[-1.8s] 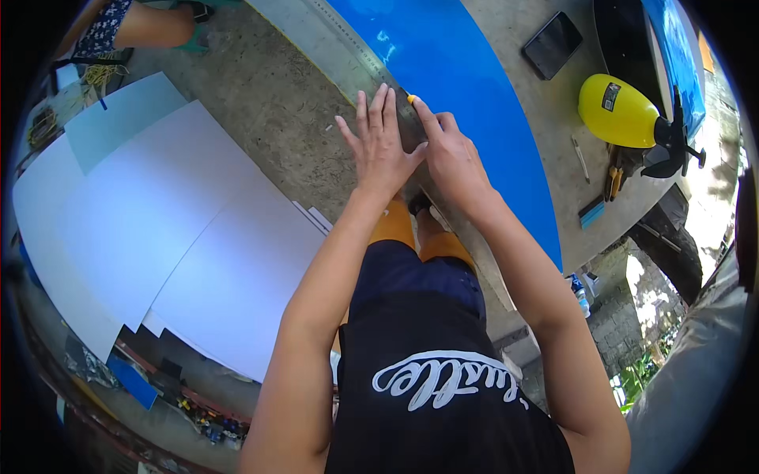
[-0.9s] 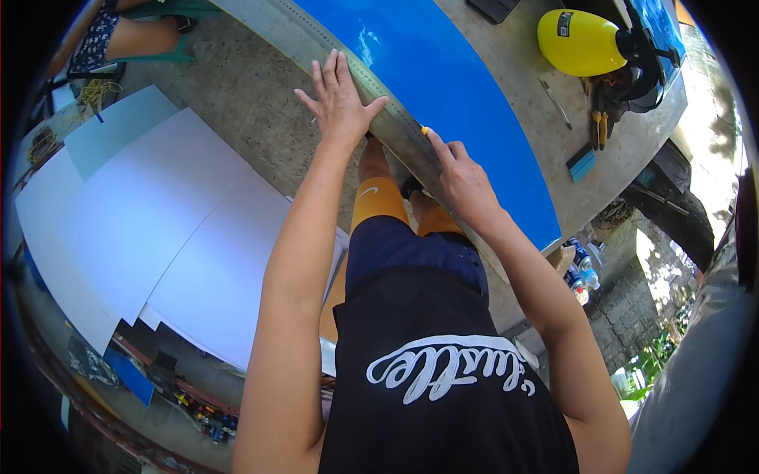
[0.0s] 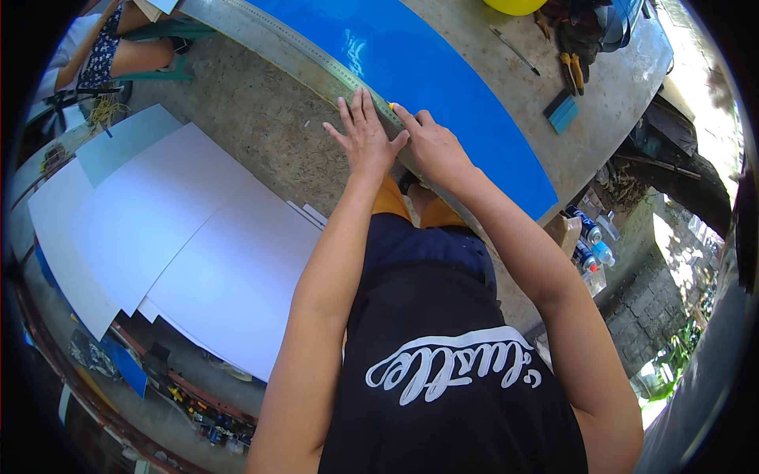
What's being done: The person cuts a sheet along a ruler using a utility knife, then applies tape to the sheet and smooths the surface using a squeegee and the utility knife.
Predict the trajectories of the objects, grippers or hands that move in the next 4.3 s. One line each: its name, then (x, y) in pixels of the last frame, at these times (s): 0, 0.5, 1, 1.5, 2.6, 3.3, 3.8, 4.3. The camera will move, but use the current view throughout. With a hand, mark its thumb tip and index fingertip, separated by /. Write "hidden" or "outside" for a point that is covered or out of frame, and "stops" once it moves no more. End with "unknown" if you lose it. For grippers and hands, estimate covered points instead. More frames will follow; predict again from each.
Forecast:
yellow and black utility knife: (401, 115) (433, 146) (429, 141) (462, 174) (489, 209) (509, 234) (515, 244) (517, 246)
long metal ruler: (345, 79) (355, 86) (372, 99) (381, 103) (395, 123) (401, 125) stops
left hand: (404, 133)/(364, 89) (409, 135)/(367, 93) (443, 168)/(404, 128) (442, 161)/(397, 120) (472, 200)/(441, 162) (472, 199)/(440, 162) unknown
right hand: (417, 142)/(400, 107) (452, 173)/(433, 138) (445, 170)/(430, 132) (476, 192)/(461, 162) (498, 227)/(488, 198) (518, 251)/(507, 225) (522, 259)/(514, 235) (523, 259)/(515, 237)

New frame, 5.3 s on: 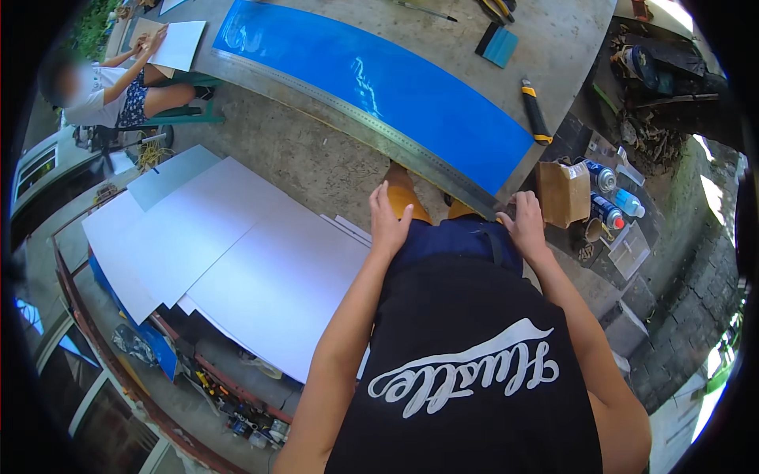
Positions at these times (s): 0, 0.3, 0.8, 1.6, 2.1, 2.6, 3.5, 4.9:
long metal ruler: (359, 116) (359, 116) (367, 133) (366, 135) (348, 121) (351, 59) (402, 33) (369, 16)
left hand: (409, 206)/(384, 182) (420, 205)/(397, 182) (415, 195)/(400, 182) (412, 176)/(411, 174) (343, 120)/(352, 113) (359, 68)/(360, 59) (405, 45)/(396, 38) (275, 98)/(271, 90)
right hand: (503, 214)/(513, 201) (503, 216)/(514, 208) (498, 238)/(501, 227) (497, 239)/(500, 231) (508, 225)/(509, 218) (528, 186)/(529, 183) (562, 129)/(560, 127) (464, 190)/(466, 185)

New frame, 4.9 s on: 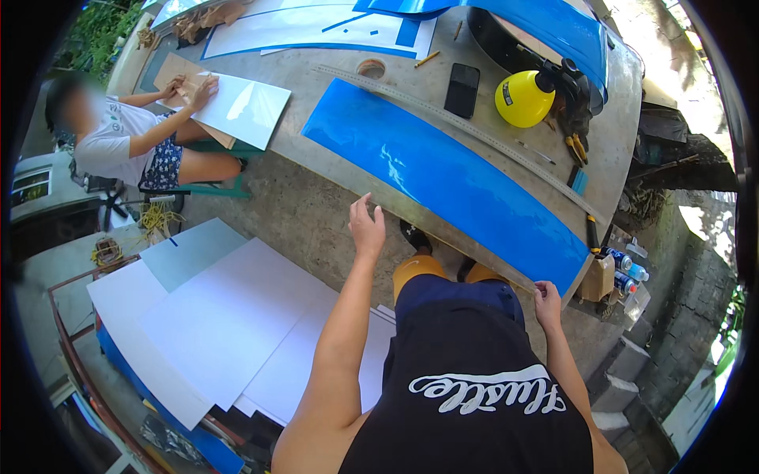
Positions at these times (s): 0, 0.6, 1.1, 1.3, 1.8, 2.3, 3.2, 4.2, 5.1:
roll of clear tape: (371, 71) (371, 71) (371, 71) (378, 79) (376, 74) (370, 50) (421, 216) (368, 256) (325, 291)
left hand: (377, 208)/(368, 196) (339, 154)/(325, 145) (339, 142)/(316, 126) (337, 144)/(316, 129) (326, 167)/(312, 147) (321, 134)/(307, 105) (406, 218)/(419, 215) (359, 244)/(373, 245) (351, 220)/(372, 246)
right hand: (537, 290)/(537, 285) (493, 193)/(491, 189) (413, 89)/(413, 84) (398, 85)/(411, 83) (399, 90)/(406, 86) (389, 66)/(400, 65) (425, 215)/(423, 207) (381, 249)/(383, 234) (357, 270)/(349, 255)

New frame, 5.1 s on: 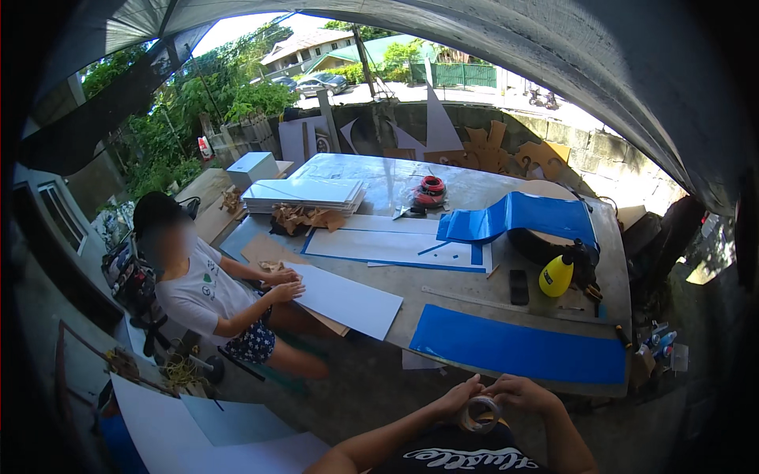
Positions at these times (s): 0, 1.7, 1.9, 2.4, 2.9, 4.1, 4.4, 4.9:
roll of clear tape: (480, 414) (468, 413) (468, 413) (469, 414) (504, 419) (540, 397) (546, 388) (536, 368)
left hand: (476, 376)/(489, 394) (471, 379)/(481, 396) (473, 380)/(480, 396) (470, 379)/(478, 400) (505, 405)/(506, 401) (542, 398)/(535, 395) (552, 389)/(548, 384) (547, 369)/(533, 366)
right hand: (495, 399)/(486, 392) (491, 407)/(489, 402) (489, 403)/(490, 400) (490, 405)/(495, 401) (526, 413)/(527, 410) (553, 398)/(551, 398) (557, 388)/(555, 391) (600, 377)/(599, 379)

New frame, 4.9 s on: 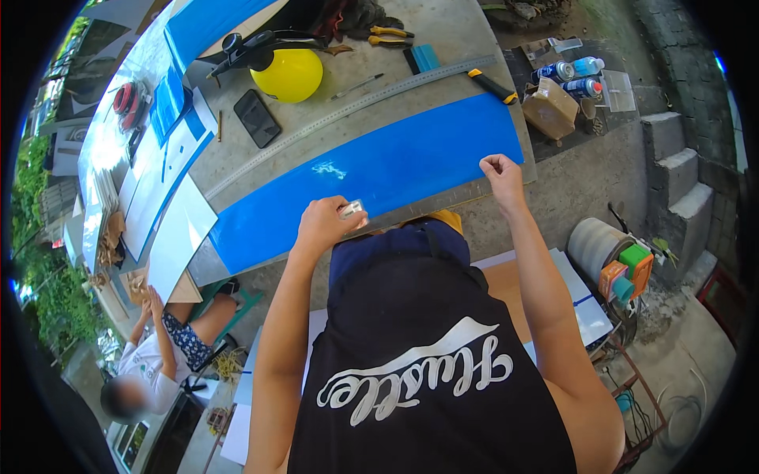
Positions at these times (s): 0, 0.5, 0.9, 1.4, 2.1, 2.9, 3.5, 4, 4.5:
roll of clear tape: (352, 214) (359, 188) (360, 184) stops
left hand: (365, 215)/(347, 211) (370, 187)/(355, 190) (371, 181)/(356, 186) (371, 185)/(355, 191) (372, 183)/(355, 190) (370, 184)/(357, 179) stops
right hand: (480, 161)/(480, 162) (475, 142)/(478, 142) (475, 141)/(478, 142) (473, 142)/(477, 142) (472, 140)/(477, 141) (470, 137)/(486, 140) (471, 149)/(487, 141) (469, 149)/(488, 139) (465, 140)/(488, 132)

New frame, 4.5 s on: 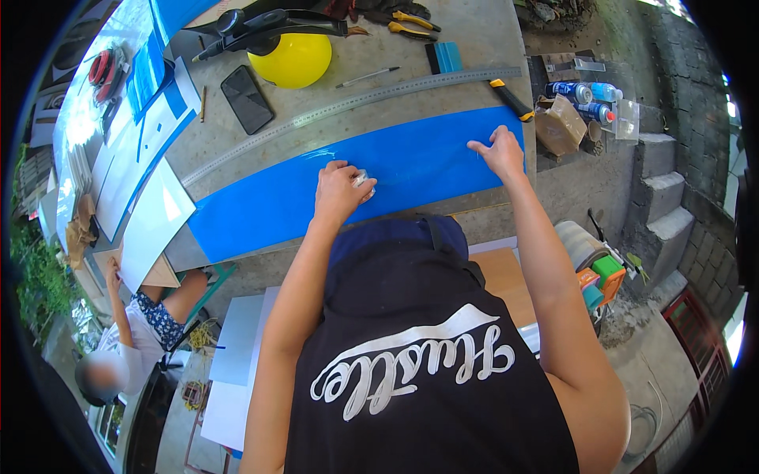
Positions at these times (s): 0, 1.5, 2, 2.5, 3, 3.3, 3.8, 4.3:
blue squeegee with black edge: (444, 58) (480, 149) (485, 150) (471, 151) (474, 147) (455, 150) (431, 155) (484, 145)
right hand: (472, 145)/(495, 140) (480, 138)/(490, 132) (483, 143)/(493, 145) (472, 142)/(485, 145) (472, 136)/(486, 141) (454, 140)/(468, 145) (431, 147)/(445, 149) (482, 136)/(497, 142)

